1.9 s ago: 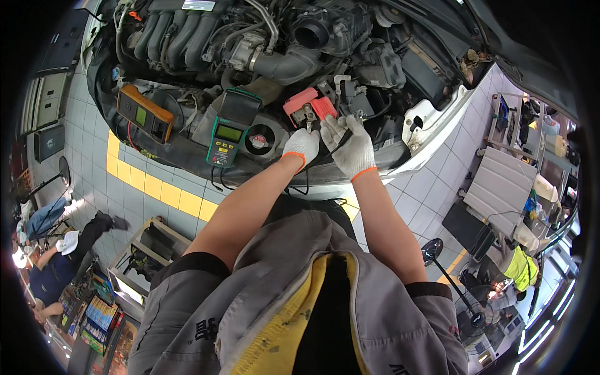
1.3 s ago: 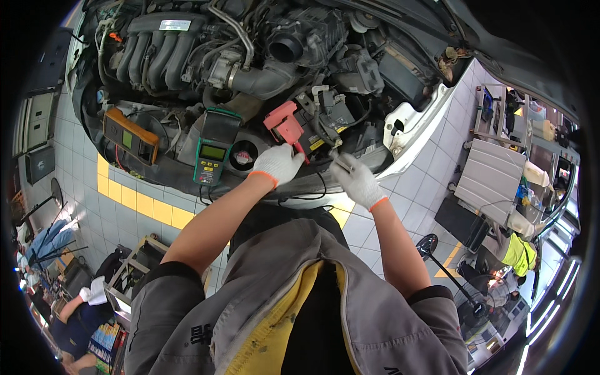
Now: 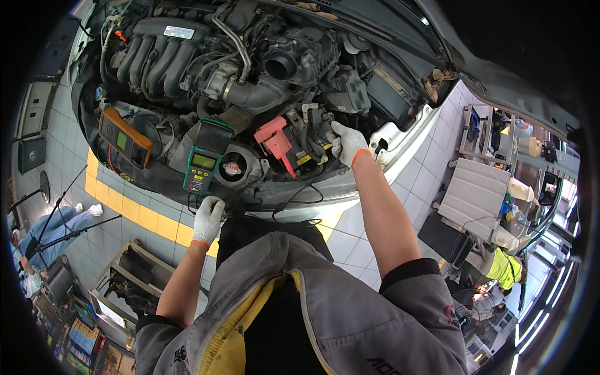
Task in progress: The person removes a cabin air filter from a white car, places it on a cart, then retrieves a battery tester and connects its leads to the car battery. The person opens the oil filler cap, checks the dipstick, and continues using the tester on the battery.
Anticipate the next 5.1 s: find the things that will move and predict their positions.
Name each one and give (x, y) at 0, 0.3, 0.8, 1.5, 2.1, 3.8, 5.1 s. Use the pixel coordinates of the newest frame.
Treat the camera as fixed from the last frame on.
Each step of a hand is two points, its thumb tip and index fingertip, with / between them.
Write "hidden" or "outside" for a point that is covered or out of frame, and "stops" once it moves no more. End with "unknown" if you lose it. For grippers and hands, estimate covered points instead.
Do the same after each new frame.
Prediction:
green battery tester: (205, 158) (205, 158) (205, 158) (205, 158) (205, 158) (205, 158) (187, 154)
black tester clamp: (333, 138) (331, 135) (332, 125) stops
round black reservoir cap: (358, 42) (358, 42) (358, 42) hidden hidden hidden (382, 235)
left hand: (222, 202)/(222, 202) (225, 198)/(225, 199) (230, 200)/(229, 200) (225, 218)/(224, 218) (218, 219)/(218, 220) (199, 219)/(201, 219) (189, 186)/(195, 176)
right hand: (334, 123)/(332, 130) (333, 121)/(331, 129) (357, 56)/(376, 59) (346, 35)/(362, 32) (344, 37)/(361, 29) (347, 33)/(365, 33) (401, 221)/(376, 211)

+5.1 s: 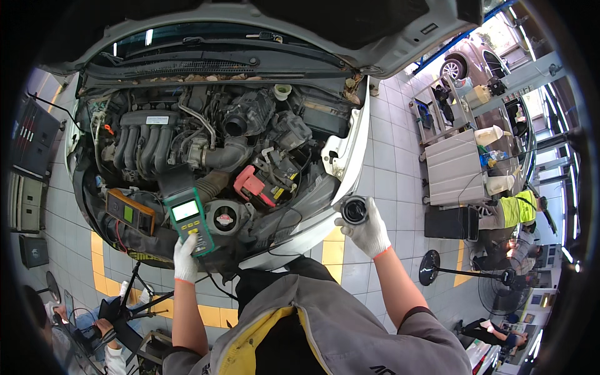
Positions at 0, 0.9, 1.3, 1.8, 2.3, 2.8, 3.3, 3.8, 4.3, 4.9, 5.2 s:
green battery tester: (186, 210) (172, 354) (142, 275) (114, 276) (159, 230) (191, 218) (195, 184) (132, 165) (180, 99) (208, 74) (221, 66)
round black reservoir cap: (354, 210) (286, 64) stops
small greenish reservoir strainer: (282, 90) (282, 90) (282, 90) hidden hidden hidden (292, 91) (336, 115) (331, 125) stops
left hand: (193, 235)/(196, 229) (199, 352)/(194, 336) (170, 284)/(170, 275) (144, 275)/(143, 261) (204, 234)/(193, 230) (227, 226)/(220, 221) (224, 200)/(211, 197) (164, 163)/(160, 155) (218, 86)/(202, 88) (241, 69)/(225, 72) (253, 63)/(238, 67)
right hand: (368, 196)/(345, 200) (294, 56)/(292, 62) (304, 71)/(309, 64) (282, 98)/(283, 93) (282, 99)/(279, 94) (279, 97)/(279, 95) (298, 92)/(294, 92) (341, 118)/(337, 118) (336, 126)/(333, 125) stops

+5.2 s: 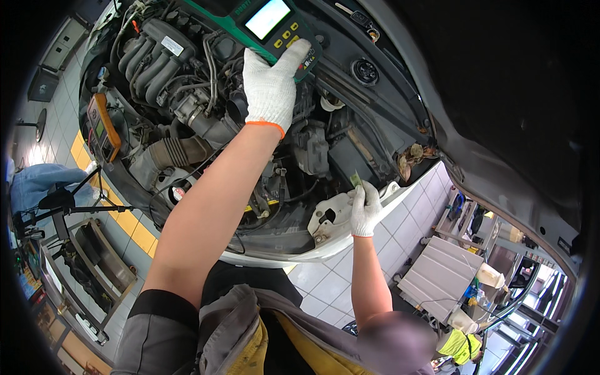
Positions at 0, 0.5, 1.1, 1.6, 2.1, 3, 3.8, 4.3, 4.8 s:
green battery tester: (264, 21) (260, 18) (257, 19) (244, 18) (210, 48) (61, 234) (85, 230) (111, 218) (170, 174)
small greenish reservoir strainer: (355, 179) (355, 180) (356, 181) (355, 180) (357, 178) (332, 97) hidden hidden (333, 98)
left hand: (304, 43)/(283, 36) (302, 44)/(285, 36) (298, 44)/(283, 36) (287, 43)/(272, 32) (258, 71)/(243, 54) (81, 251)/(77, 235) (99, 249)/(94, 238) (118, 242)/(115, 226) (161, 198)/(161, 183)
right hand: (359, 187)/(360, 182) (359, 188)/(360, 182) (360, 189)/(360, 182) (359, 188)/(360, 182) (361, 184)/(362, 178) (336, 104)/(339, 98) (329, 117)/(339, 90) (324, 114)/(334, 95) (347, 64)/(391, 72)

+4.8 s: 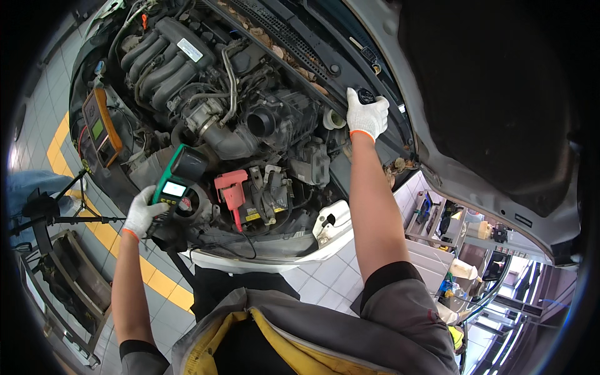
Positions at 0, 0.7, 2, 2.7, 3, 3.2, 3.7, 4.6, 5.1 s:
round black reservoir cap: (367, 97) (238, 233) (262, 241) (339, 127) (335, 122) hidden hidden hidden hidden
left hand: (165, 207)/(163, 191) (220, 227)/(229, 221) (264, 246)/(262, 229) (179, 259)/(180, 251) (182, 273)/(182, 268) (181, 268)/(182, 264) (175, 270)/(177, 268) stops
right hand: (350, 90)/(383, 99) (232, 251)/(236, 202) (277, 225)/(255, 234) (331, 126)/(351, 125) (330, 115)/(353, 114) (331, 115)/(352, 113) (332, 114)/(354, 113) (334, 108)/(351, 117) (336, 104)/(352, 110)

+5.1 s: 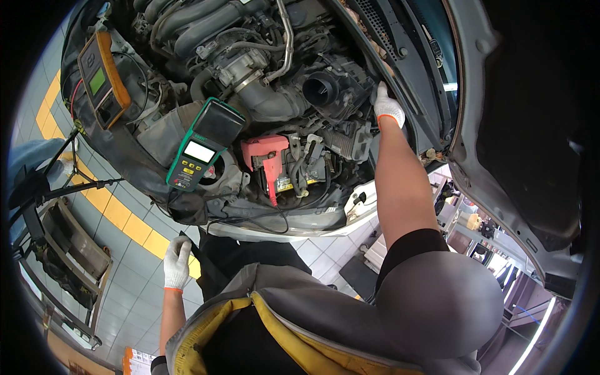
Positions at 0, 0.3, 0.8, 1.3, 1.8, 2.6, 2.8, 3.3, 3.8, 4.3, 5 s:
green battery tester: (202, 147) (202, 147) (202, 147) (202, 147) (202, 147) (205, 143) (209, 136) (158, 308) (194, 363) outside outside
red tester clamp: (272, 193) (272, 193) (270, 193) (269, 194) (263, 190) (245, 262) (263, 291) (359, 285) (191, 350) (138, 354) outside
black tester clamp: (327, 161) (327, 161) (328, 168) (329, 173) (293, 226) (269, 291) (292, 329) (377, 324) outside outside outside
left hand: (187, 244)/(188, 241) (208, 236)/(208, 231) (273, 182)/(263, 183) (271, 176)/(263, 184) (269, 173)/(263, 182) (219, 179)/(190, 152) (209, 167)/(180, 133) (178, 332)/(148, 297) (206, 367)/(189, 362) outside outside
right hand: (381, 81)/(392, 88) (383, 85)/(390, 100) (328, 155)/(323, 164) (324, 158)/(319, 168) (295, 212)/(281, 217) (279, 269)/(261, 279) (318, 305)/(288, 311) (390, 293)/(362, 294) unknown

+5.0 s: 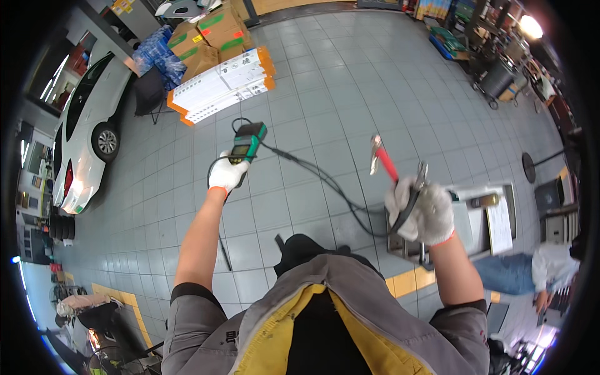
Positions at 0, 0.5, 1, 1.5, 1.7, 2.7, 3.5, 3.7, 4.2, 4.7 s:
green battery tester: (246, 145) (362, 30) (462, 66) (528, 93) (543, 117) hidden hidden hidden hidden hidden
red tester clamp: (383, 158) (441, 97) (475, 55) (532, 98) (544, 112) (577, 184) hidden hidden hidden hidden
black tester clamp: (413, 192) (467, 87) (476, 61) hidden hidden (577, 185) hidden hidden hidden hidden
left hand: (248, 164)/(237, 156) (336, 39)/(350, 22) (451, 65)/(451, 63) (517, 78)/(525, 86) (537, 101)/(543, 113) unknown
right hand: (438, 175)/(400, 201) (433, 97)/(433, 108) (474, 58)/(470, 59) (523, 99)/(519, 97) (545, 125)/(540, 127) (546, 232)/(542, 233) (560, 277)/(557, 279) (552, 257)/(550, 256) (560, 237)/(557, 237) (546, 175)/(544, 174)

